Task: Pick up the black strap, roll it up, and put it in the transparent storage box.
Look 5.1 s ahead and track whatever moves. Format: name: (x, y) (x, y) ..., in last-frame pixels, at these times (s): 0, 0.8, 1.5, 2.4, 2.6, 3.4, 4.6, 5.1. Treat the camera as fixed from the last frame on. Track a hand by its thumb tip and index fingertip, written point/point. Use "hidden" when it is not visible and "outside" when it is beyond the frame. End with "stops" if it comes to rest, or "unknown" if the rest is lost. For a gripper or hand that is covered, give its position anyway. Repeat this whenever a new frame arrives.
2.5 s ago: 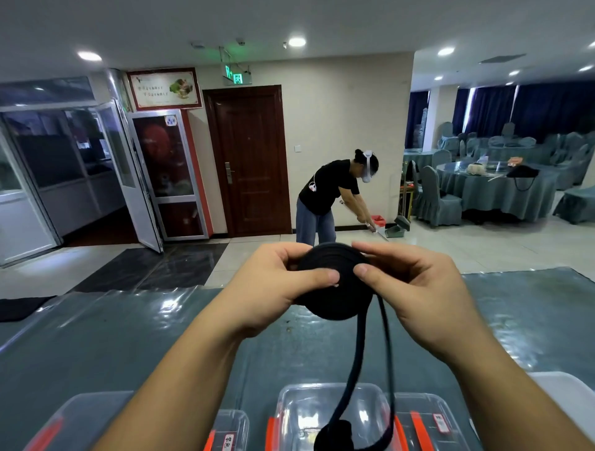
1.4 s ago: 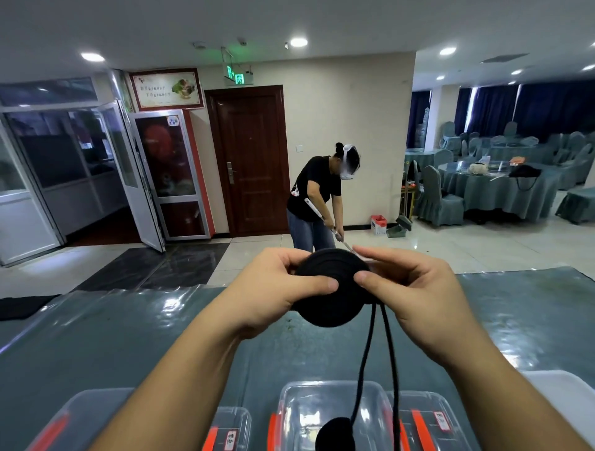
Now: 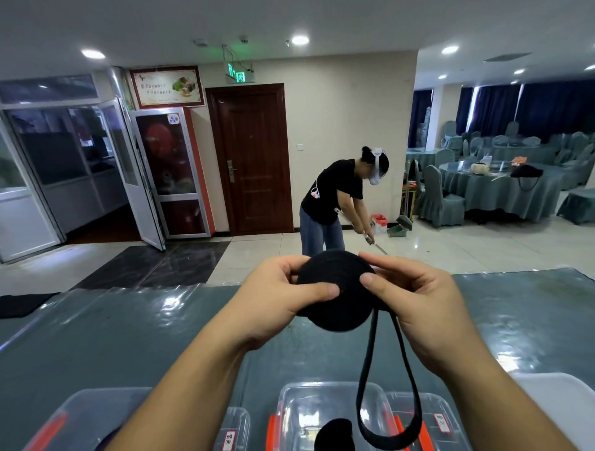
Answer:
black strap: (337, 291) (330, 279) (343, 291) (340, 296) (337, 279) (339, 293) (356, 323) (370, 374)
left hand: (338, 292)/(337, 272) (327, 280)/(325, 254) (334, 289)/(338, 273) (335, 296)/(337, 275) (331, 285)/(334, 263) (328, 289)/(329, 268) (355, 308)/(351, 289) (369, 325)/(370, 318)
right hand: (364, 280)/(363, 253) (367, 277)/(366, 250) (371, 276)/(370, 249) (375, 280)/(374, 258) (381, 274)/(379, 253) (389, 274)/(377, 261) (395, 309)/(398, 286) (400, 344)/(399, 317)

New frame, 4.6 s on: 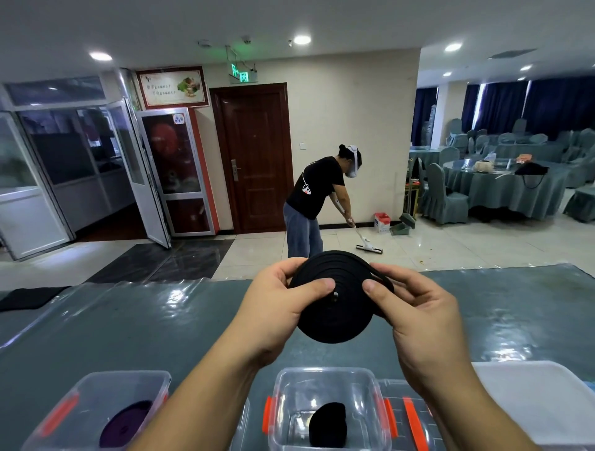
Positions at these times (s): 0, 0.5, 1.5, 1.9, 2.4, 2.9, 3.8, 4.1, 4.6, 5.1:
black strap: (334, 298) (344, 341) (368, 383) (355, 389) (333, 390) (338, 403) (332, 423) (333, 423) (330, 416) (333, 418)
left hand: (333, 285)/(331, 269) (346, 300)/(348, 295) (365, 339)/(368, 339) (346, 380)/(348, 352) (325, 380)/(327, 361) (332, 399)/(328, 384) (321, 418)/(314, 410) (322, 419)/(315, 411) (315, 425)/(319, 418) (334, 427)/(336, 416)
right hand: (368, 285)/(371, 266) (372, 316)/(372, 293) (394, 368)/(391, 342) (373, 373)/(371, 354) (351, 385)/(350, 369) (354, 399)/(352, 385) (344, 413)/(340, 407) (344, 412)/(348, 412) (344, 408)/(352, 410) (378, 424)/(380, 409)

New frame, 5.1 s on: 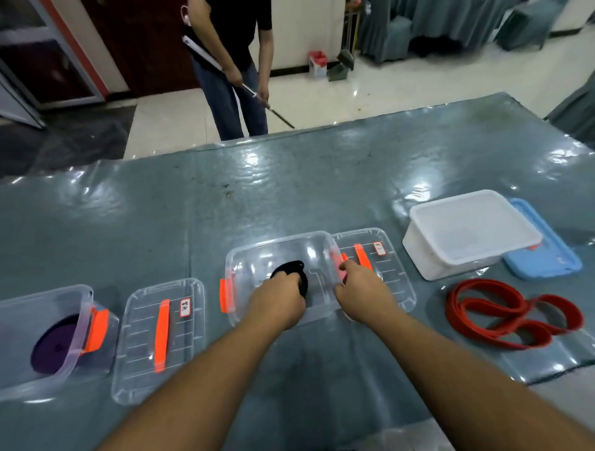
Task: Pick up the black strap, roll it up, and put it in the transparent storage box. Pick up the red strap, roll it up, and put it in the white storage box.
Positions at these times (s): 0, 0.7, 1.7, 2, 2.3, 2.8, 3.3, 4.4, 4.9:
red strap: (507, 314) (507, 314) (514, 316) (504, 315) (493, 315) (502, 314) (571, 286) outside outside
left hand: (297, 295)/(297, 284) (499, 372)/(492, 354) (532, 316)/(522, 309) (518, 314)/(508, 308) (516, 331)/(503, 323) (540, 344)/(508, 321) outside/(577, 233) outside outside
right hand: (341, 283)/(341, 268) outside outside/(588, 319) (562, 322)/(554, 320) (553, 343)/(530, 321) (551, 332)/(550, 333) outside/(592, 227) outside outside

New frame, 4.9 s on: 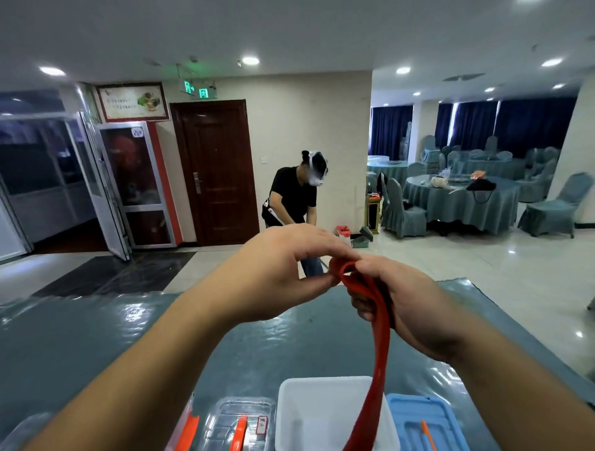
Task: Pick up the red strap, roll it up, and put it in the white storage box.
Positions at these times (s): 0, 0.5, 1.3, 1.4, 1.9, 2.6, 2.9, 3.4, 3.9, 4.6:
red strap: (372, 298) (364, 300) (364, 284) (361, 280) (359, 279) (348, 268) (348, 290) (340, 285) (346, 277) (342, 279)
left hand: (337, 273)/(357, 252) (339, 257)/(342, 246) (346, 269)/(359, 244) (344, 266)/(351, 248) (347, 288)/(352, 270) (334, 272)/(336, 257) (341, 305)/(328, 284) (344, 300)/(324, 284) (341, 285)/(330, 277) (336, 280)/(339, 261)
right hand: (355, 265)/(345, 283) (361, 277)/(339, 273) (364, 260)/(339, 263) (358, 259)/(339, 262) (353, 288)/(343, 276) (348, 279)/(346, 252) (346, 303)/(339, 273) (350, 291)/(346, 280) (346, 288)/(344, 256) (341, 299)/(343, 260)

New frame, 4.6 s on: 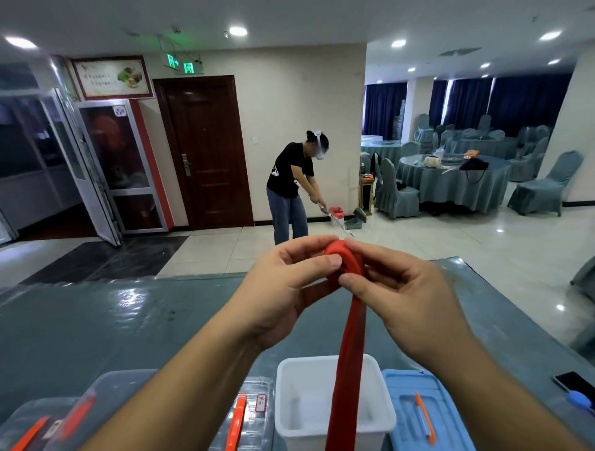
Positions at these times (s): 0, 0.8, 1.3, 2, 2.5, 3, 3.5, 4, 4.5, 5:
red strap: (345, 261) (350, 294) (349, 289) (352, 264) (349, 270) (356, 253) (360, 257) (358, 270) (355, 263) (350, 249)
left hand: (339, 262)/(341, 242) (352, 308)/(347, 287) (350, 298)/(346, 280) (345, 271)/(352, 263) (350, 273)/(351, 259) (344, 260)/(352, 247) (351, 262)/(354, 249) (353, 271)/(354, 259) (351, 255)/(357, 254) (345, 241)/(354, 236)
right hand: (344, 282)/(346, 241) (356, 311)/(341, 279) (356, 308)/(339, 270) (362, 281)/(357, 238) (358, 296)/(357, 248) (367, 285)/(363, 228) (375, 270)/(370, 230) (369, 285)/(365, 243) (370, 278)/(364, 237) (365, 260)/(361, 220)

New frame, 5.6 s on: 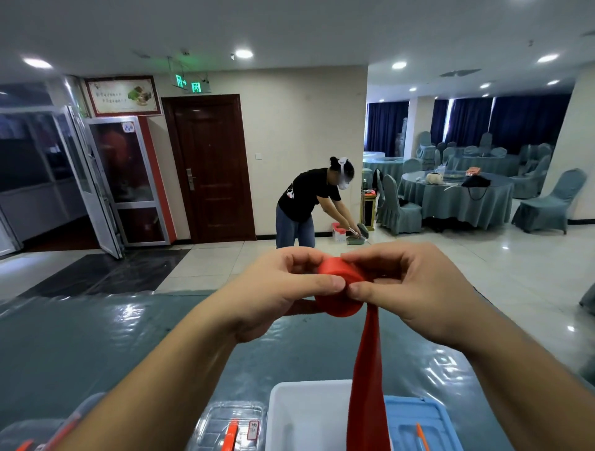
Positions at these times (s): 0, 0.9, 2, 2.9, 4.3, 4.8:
red strap: (340, 285) (344, 281) (333, 275) (345, 275) (346, 287) (350, 292)
left hand: (347, 286)/(342, 272) (345, 280)/(346, 264) (338, 260)/(344, 253) (343, 274)/(346, 259) (346, 280)/(348, 270) (349, 298)/(348, 278)
right hand: (350, 292)/(341, 259) (355, 287)/(347, 250) (355, 280)/(345, 243) (360, 286)/(354, 243) (371, 293)/(360, 252) (365, 304)/(356, 253)

